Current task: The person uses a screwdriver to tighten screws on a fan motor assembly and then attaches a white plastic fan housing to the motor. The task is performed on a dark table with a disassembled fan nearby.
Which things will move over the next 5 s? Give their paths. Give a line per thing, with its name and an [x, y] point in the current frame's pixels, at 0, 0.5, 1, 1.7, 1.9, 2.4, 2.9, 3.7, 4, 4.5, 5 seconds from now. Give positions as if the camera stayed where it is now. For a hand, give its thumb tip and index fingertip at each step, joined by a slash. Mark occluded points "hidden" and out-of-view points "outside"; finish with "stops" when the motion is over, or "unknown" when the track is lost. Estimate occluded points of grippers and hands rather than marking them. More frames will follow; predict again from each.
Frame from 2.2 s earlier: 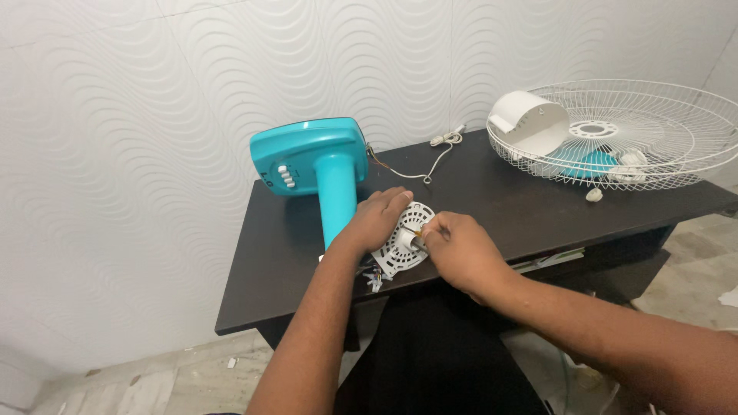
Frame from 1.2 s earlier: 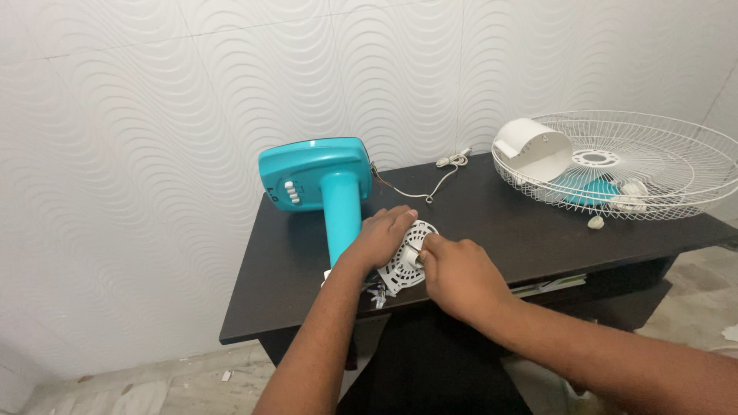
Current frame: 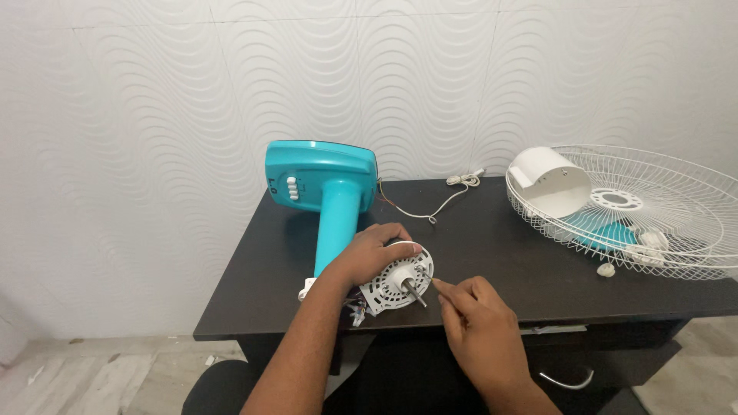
yellow-handled screwdriver: [435, 281] [434, 280] [432, 279] [434, 279] [436, 280] [430, 278] [435, 280] [438, 292] [436, 316] [434, 309] [422, 295]
right hand: [442, 300]/[434, 279] [444, 302]/[436, 283] [442, 304]/[433, 283] [441, 293]/[440, 283] [439, 285]/[429, 283] [441, 308]/[436, 278] [440, 279]/[429, 284] [445, 297]/[435, 293] [432, 326]/[435, 310] [434, 320]/[437, 306] [425, 319]/[426, 295]

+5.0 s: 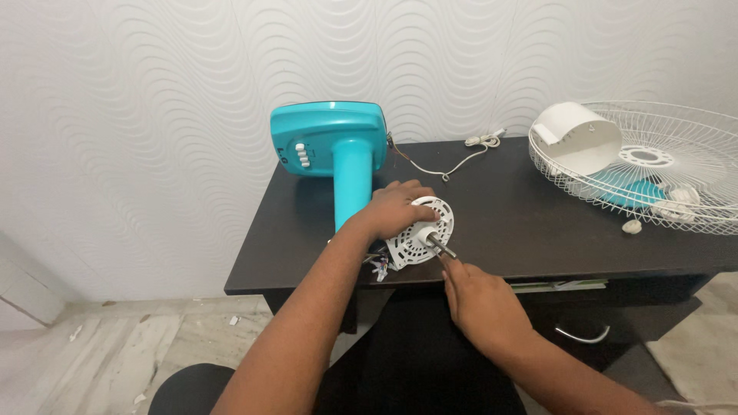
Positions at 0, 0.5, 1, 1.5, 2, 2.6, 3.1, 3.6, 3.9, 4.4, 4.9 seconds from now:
yellow-handled screwdriver: [442, 256] [442, 258] [450, 260] [439, 259] [438, 254] [449, 267] [435, 257] [431, 259] [428, 265] [426, 273] [418, 257]
right hand: [445, 278]/[445, 256] [448, 264]/[441, 272] [453, 265]/[452, 270] [441, 275]/[445, 261] [439, 256]/[436, 282] [446, 270]/[441, 271] [437, 265]/[436, 259] [432, 259]/[423, 266] [437, 268]/[424, 265] [421, 278]/[423, 260] [423, 279]/[420, 260]

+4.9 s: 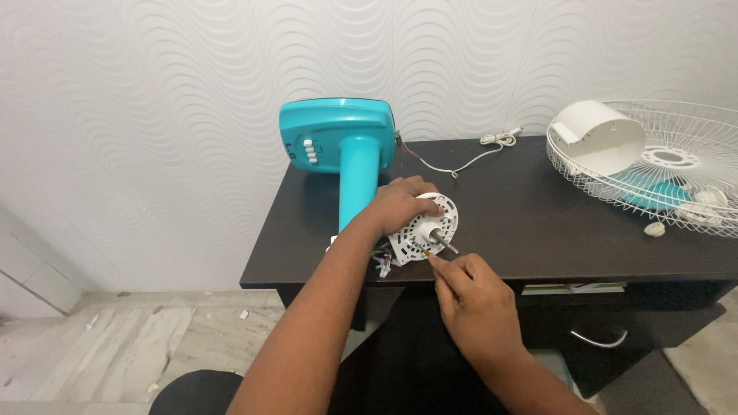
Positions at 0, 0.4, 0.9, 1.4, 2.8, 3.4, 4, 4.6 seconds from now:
yellow-handled screwdriver: [430, 256] [433, 254] [429, 252] [434, 257] [448, 270] [435, 259] [429, 255] [434, 263]
right hand: [435, 277]/[432, 259] [437, 272]/[434, 255] [435, 274]/[434, 253] [433, 271]/[443, 256] [437, 263]/[441, 273] [435, 263]/[447, 284] [433, 257]/[435, 275] [440, 259]/[428, 277]

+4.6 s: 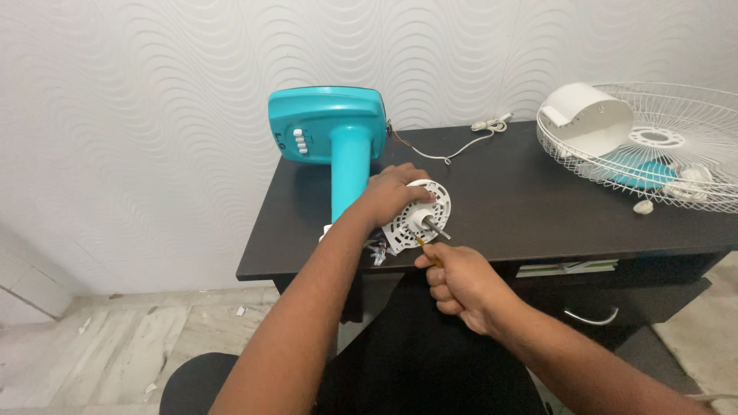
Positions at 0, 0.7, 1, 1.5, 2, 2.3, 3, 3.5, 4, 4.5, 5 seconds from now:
yellow-handled screwdriver: [428, 250] [419, 242] [418, 241] [420, 254] [474, 186] [440, 184] [441, 181] [476, 158] [483, 142] [459, 144] [447, 154]
fan motor with white vented plate: [415, 213] [415, 212] [414, 214] [414, 215] [410, 215] [411, 213] [404, 213] [425, 169] [422, 160] [418, 161] [416, 170]
teal fan base with neck: [334, 135] [334, 135] [334, 135] [334, 135] [334, 135] [334, 135] [334, 135] [334, 135] [334, 135] [331, 82] [317, 97]
left hand: [430, 199]/[429, 188] [430, 198]/[429, 188] [430, 197]/[428, 187] [431, 190]/[429, 189] [430, 188]/[427, 187] [428, 186]/[426, 188] [421, 190]/[421, 187] [444, 157]/[449, 142] [380, 125]/[380, 112] [352, 159]/[346, 136] [361, 175]/[339, 153]
right hand: [433, 246]/[423, 264] [425, 242]/[424, 260] [424, 239]/[426, 254] [428, 263]/[423, 283] [476, 193]/[473, 211] [445, 191]/[449, 199] [443, 188]/[444, 195] [481, 165]/[474, 154] [475, 149]/[472, 154] [448, 149]/[450, 161] [443, 159]/[453, 178]

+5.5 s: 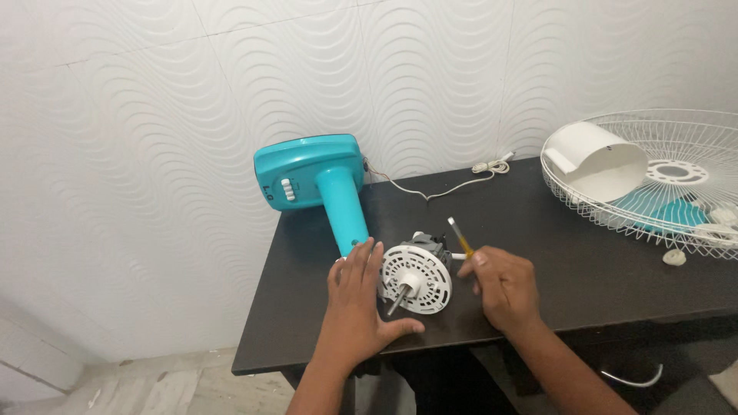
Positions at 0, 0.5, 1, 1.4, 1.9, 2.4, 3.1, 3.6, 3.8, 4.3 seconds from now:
yellow-handled screwdriver: [465, 244] [484, 230] [497, 227] [488, 239] [490, 239] [489, 239] [488, 242] [489, 239] stops
fan motor with white vented plate: [415, 273] [415, 281] [420, 275] [404, 274] [398, 266] [401, 263] [409, 286] stops
left hand: [424, 332]/[375, 246] [444, 328]/[376, 243] [435, 317]/[385, 237] [422, 320]/[375, 235] [397, 284]/[366, 240] [354, 258]/[371, 241] [393, 272]/[382, 247] [419, 324]/[371, 232] [423, 344]/[371, 230] [426, 327]/[380, 240]
right hand: [479, 252]/[464, 270] [478, 261]/[476, 251] [477, 261]/[483, 247] [448, 273]/[449, 254] [457, 268]/[457, 253] [455, 267]/[458, 255] [445, 267]/[454, 266] [448, 263]/[458, 255] [450, 259]/[461, 252] [449, 262]/[450, 264]

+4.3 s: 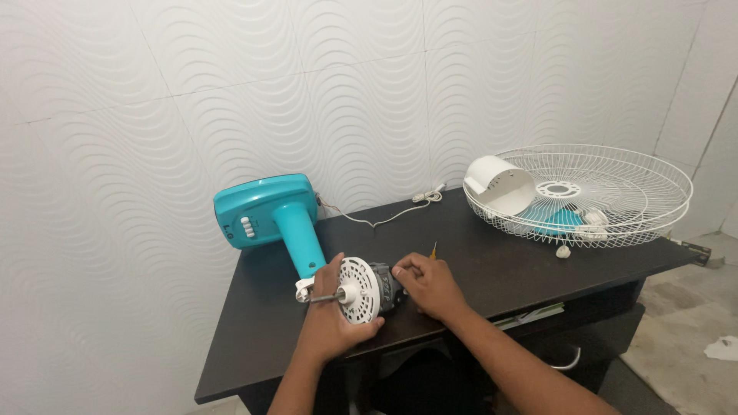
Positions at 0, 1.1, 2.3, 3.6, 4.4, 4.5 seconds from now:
fan motor with white vented plate: [367, 288] [317, 276] [308, 279] [306, 280] [297, 284] [295, 286]
white plastic motor housing: [500, 186] [497, 183] [416, 271] [396, 282] [356, 277] [351, 280]
left hand: [380, 323]/[337, 255] [281, 288]/[296, 263] [269, 289]/[289, 262] [271, 289]/[295, 264] [283, 290]/[293, 259] [283, 290]/[295, 259]
right hand: [396, 269]/[398, 272] [524, 202]/[507, 185] [416, 271]/[431, 233] [416, 331]/[416, 244] [374, 316]/[393, 231] [373, 319]/[386, 231]

